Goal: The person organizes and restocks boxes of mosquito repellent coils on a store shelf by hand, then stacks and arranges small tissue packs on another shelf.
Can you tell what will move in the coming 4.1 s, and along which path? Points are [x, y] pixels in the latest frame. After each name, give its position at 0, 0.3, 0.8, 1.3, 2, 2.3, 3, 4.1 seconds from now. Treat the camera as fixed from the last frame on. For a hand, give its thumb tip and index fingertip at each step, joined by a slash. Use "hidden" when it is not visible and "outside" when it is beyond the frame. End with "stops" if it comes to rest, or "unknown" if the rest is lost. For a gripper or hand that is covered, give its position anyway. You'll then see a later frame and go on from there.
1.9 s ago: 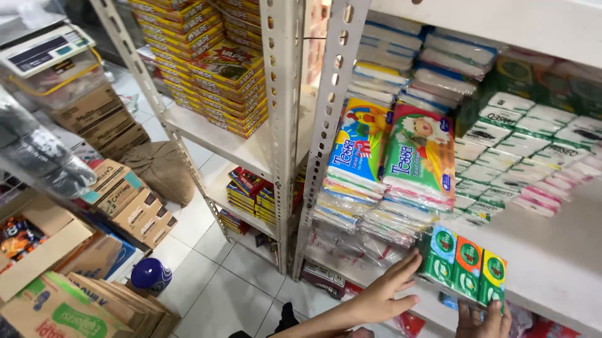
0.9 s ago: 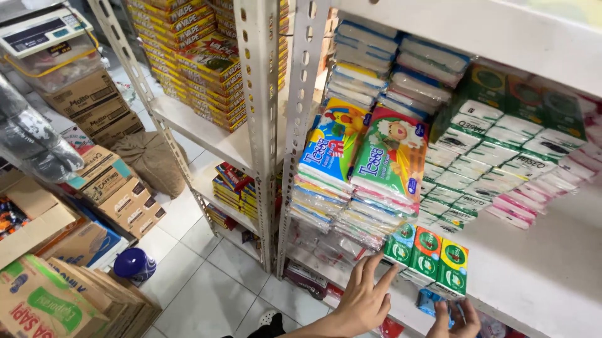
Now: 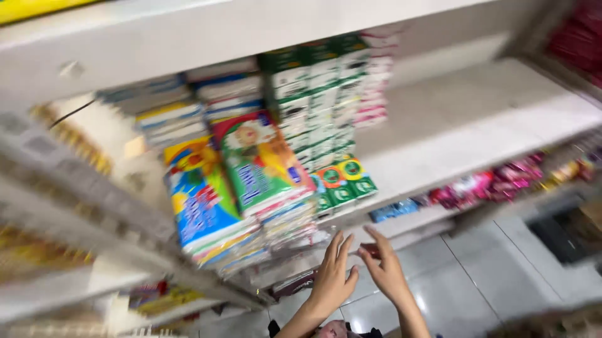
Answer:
green tissue multipack (yellow, orange, yellow): hidden outside outside outside outside outside [355, 176] [320, 170]
left hand: [356, 270]/[349, 236] [375, 321]/[380, 284] outside outside outside outside [373, 259]/[341, 212] [432, 278]/[421, 241]
right hand: [360, 251]/[366, 227] [400, 329]/[407, 312] outside outside outside outside [378, 204]/[393, 179] outside

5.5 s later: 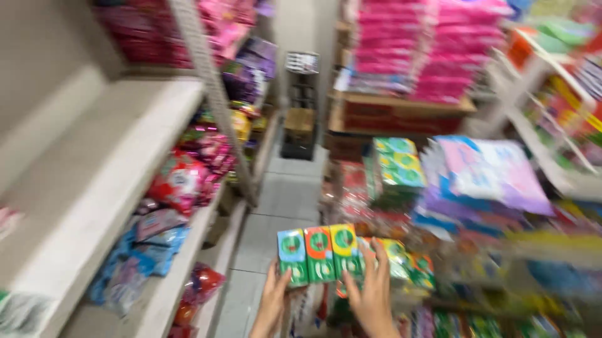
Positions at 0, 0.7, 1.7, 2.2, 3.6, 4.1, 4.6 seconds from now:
green tissue multipack (blue, orange, yellow): [319, 254] [87, 334] outside stops
green tissue multipack (blue, orange, yellow): [388, 258] [388, 258] [388, 258] [387, 238] [224, 305] outside outside
left hand: [287, 270]/[284, 255] outside outside [328, 260]/[316, 240] outside/[191, 315] outside outside
right hand: [343, 274]/[357, 248] outside/[123, 292] [236, 280]/[234, 261] [402, 247]/[424, 240] [276, 279]/[274, 248] [153, 314]/[143, 287] [52, 325]/[45, 265]

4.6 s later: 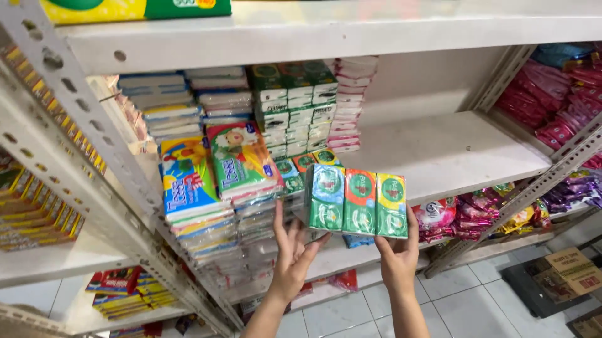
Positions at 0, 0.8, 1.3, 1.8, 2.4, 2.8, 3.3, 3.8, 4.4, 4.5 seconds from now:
green tissue multipack (blue, orange, yellow): [357, 202] [316, 159] [331, 166] [331, 166] [331, 166] [331, 166] [331, 166] [331, 166] hidden hidden
green Paseo tissue multipack (yellow, orange, blue): hidden hidden outside outside outside outside outside [464, 302] [327, 163] [315, 161]
left hand: [314, 244]/[281, 202] [315, 239]/[290, 210] [347, 253]/[332, 225] outside outside outside outside [426, 313]/[420, 271] [327, 204]/[298, 167] [328, 209]/[318, 174]
right hand: [375, 238]/[404, 207] [341, 182]/[357, 168] [393, 255]/[422, 238] outside outside outside outside [458, 325]/[491, 302] [350, 199]/[367, 168] [343, 188]/[359, 158]

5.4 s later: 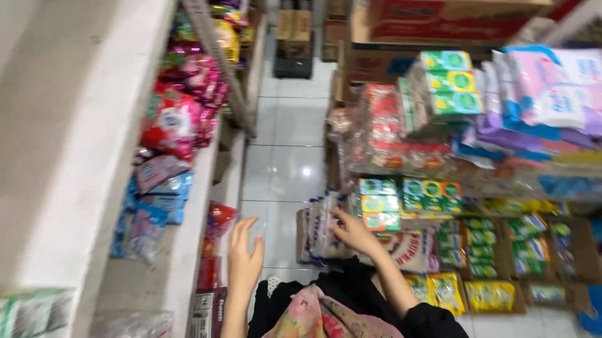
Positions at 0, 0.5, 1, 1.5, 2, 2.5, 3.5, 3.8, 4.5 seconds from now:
green tissue multipack (orange, yellow, blue): [380, 205] [383, 202] [370, 206] [307, 230] [177, 299] outside outside stops
left hand: [259, 238]/[255, 219] [373, 199]/[375, 180] [366, 221]/[352, 201] [294, 267]/[271, 236] outside outside outside [283, 251]/[280, 233] [370, 228]/[363, 226]
right hand: [330, 226]/[330, 209] [386, 226]/[403, 211] [385, 225]/[385, 222] [335, 230]/[335, 206] [199, 279]/[183, 239] outside [289, 227]/[291, 204] [408, 221]/[412, 206] [390, 235]/[391, 232]

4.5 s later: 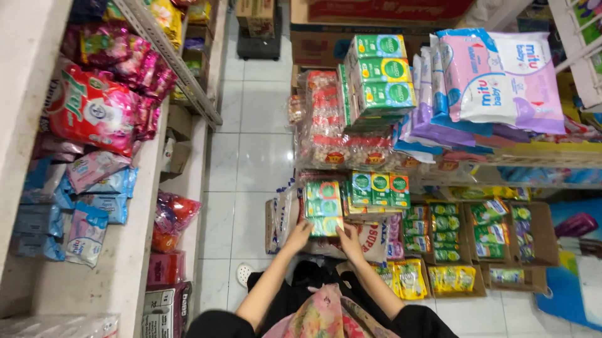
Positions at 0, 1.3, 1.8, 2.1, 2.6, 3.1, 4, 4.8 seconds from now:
green Paseo tissue multipack (orange, blue, yellow): [324, 208] outside hidden hidden hidden hidden hidden hidden
green Paseo tissue multipack (blue, yellow, orange): [380, 190] [380, 190] [380, 190] [380, 190] [380, 190] [380, 190] [362, 196] [301, 223]
left hand: [316, 220]/[312, 217] outside unknown
right hand: [336, 225]/[339, 221] [90, 333]/[84, 273] outside outside outside [251, 272]/[253, 249] [384, 212]/[396, 203] [326, 262]/[337, 220]

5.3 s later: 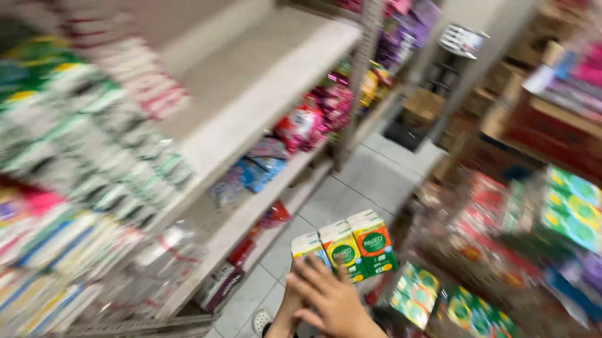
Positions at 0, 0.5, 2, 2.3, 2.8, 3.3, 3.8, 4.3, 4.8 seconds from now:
green Paseo tissue multipack (blue, yellow, orange): [344, 251] [211, 239] outside hidden hidden hidden hidden hidden hidden
green tissue multipack (yellow, blue, orange): [478, 315] [478, 315] [478, 315] [478, 315] [478, 315] [478, 315] [478, 315] [504, 296] [495, 303]
left hand: [313, 277]/[310, 253] [188, 272]/[165, 236] outside outside [166, 223]/[169, 204] [321, 264]/[329, 258] [416, 290]/[422, 285] [478, 294]/[477, 273] [460, 286]/[459, 273]
right hand: [300, 309]/[296, 273] [264, 253]/[285, 200] [77, 33]/outside [68, 23]/outside [234, 141]/[225, 129] [416, 277]/[415, 269] [501, 323]/[513, 321] [523, 318]/[551, 321] [514, 333]/[523, 328]

